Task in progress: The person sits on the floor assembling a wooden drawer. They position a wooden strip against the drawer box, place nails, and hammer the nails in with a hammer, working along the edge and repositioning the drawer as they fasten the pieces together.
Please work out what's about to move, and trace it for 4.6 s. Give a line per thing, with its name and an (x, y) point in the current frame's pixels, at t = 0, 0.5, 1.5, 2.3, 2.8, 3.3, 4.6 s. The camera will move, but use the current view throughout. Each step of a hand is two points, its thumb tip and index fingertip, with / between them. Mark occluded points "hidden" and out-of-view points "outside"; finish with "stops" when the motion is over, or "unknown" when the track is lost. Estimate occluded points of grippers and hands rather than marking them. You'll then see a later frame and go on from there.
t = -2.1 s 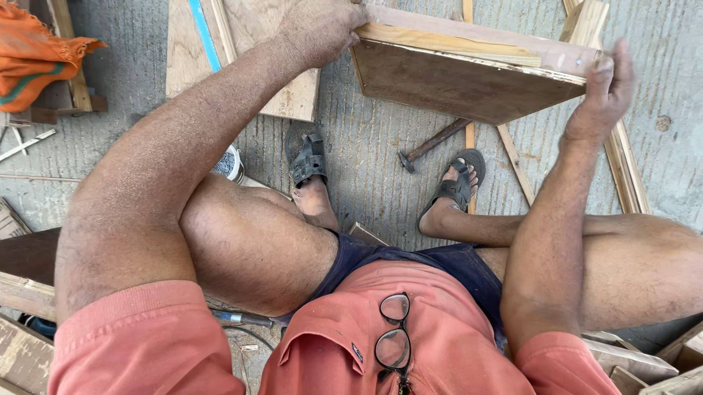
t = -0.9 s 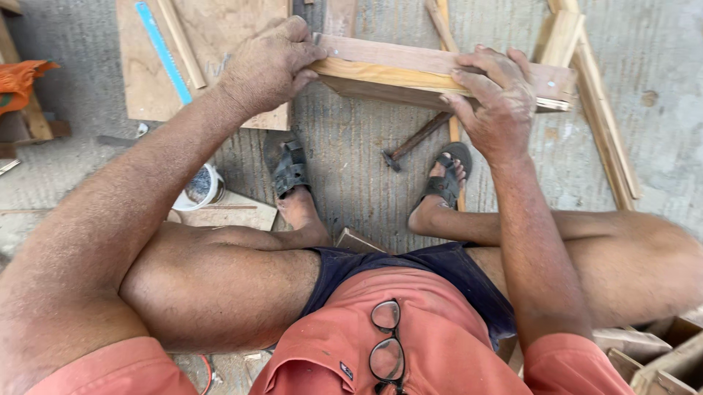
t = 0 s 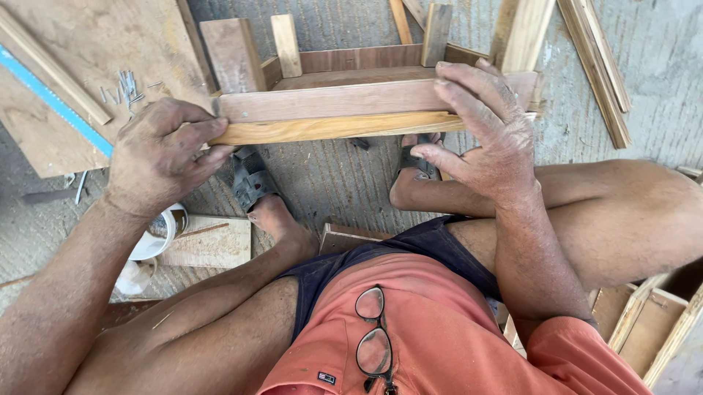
plywood drawer box: (373, 97) (365, 115) (362, 113) (347, 108) (374, 149) (367, 150) (419, 136)
yellow wooden strip: (351, 126) (348, 129) hidden (103, 84) stops
pale wooden strip: (49, 64) (49, 64) (49, 64) (37, 81) (51, 126) (259, 122) (263, 111)
left hand: (226, 152)/(219, 128) (226, 163)/(215, 142) (7, 141)/(13, 148) (51, 129)/(58, 129) outside (316, 166)/(308, 142) (244, 162)/(244, 123)
right hand: (413, 153)/(441, 91) (430, 151)/(445, 135) (447, 151)/(459, 123) (435, 146)/(442, 128) (379, 181)/(385, 155) (353, 188)/(352, 146) (322, 161)/(319, 145)

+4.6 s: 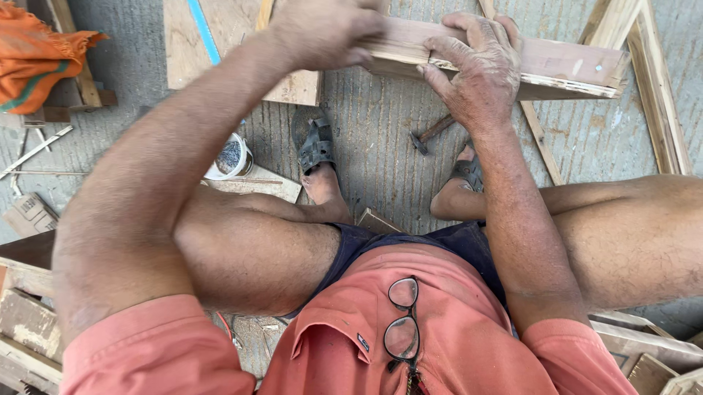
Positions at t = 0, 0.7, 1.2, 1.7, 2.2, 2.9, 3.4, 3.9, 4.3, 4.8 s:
plywood drawer box: (511, 61) (421, 70) (432, 22) (481, 37) (503, 54) (513, 56) (521, 56) (525, 54) (520, 70) (516, 50)
yellow wooden strip: (265, 13) (265, 13) (265, 13) outside outside outside outside (535, 5) (605, 79) (606, 70)
pale wooden strip: (379, 49) (434, 50) (367, 32) (366, 34) (369, 44) (364, 45) (391, 47) (382, 44) (403, 61) (405, 51)
right hand: (426, 74)/(432, 55) (441, 68)/(444, 47) (423, 58)/(422, 42) (416, 59)/(420, 43) (412, 64)/(418, 50) (407, 67)/(416, 49) (409, 67)/(423, 52) (417, 62)/(427, 43) (414, 61)/(421, 47) (425, 58)/(431, 34)

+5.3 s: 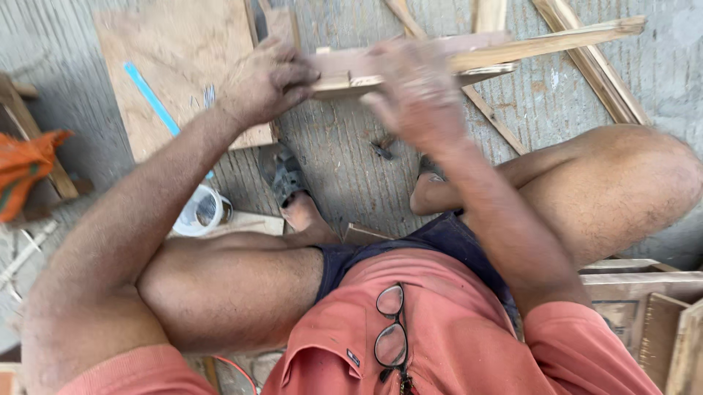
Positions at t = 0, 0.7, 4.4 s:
yellow wooden strip: (527, 48) (452, 63) (454, 53)
left hand: (308, 95)/(312, 74) (313, 92)/(315, 72) (317, 83)/(317, 69)
right hand: (368, 98)/(374, 58) (388, 83)/(383, 64) (374, 78)/(372, 59)

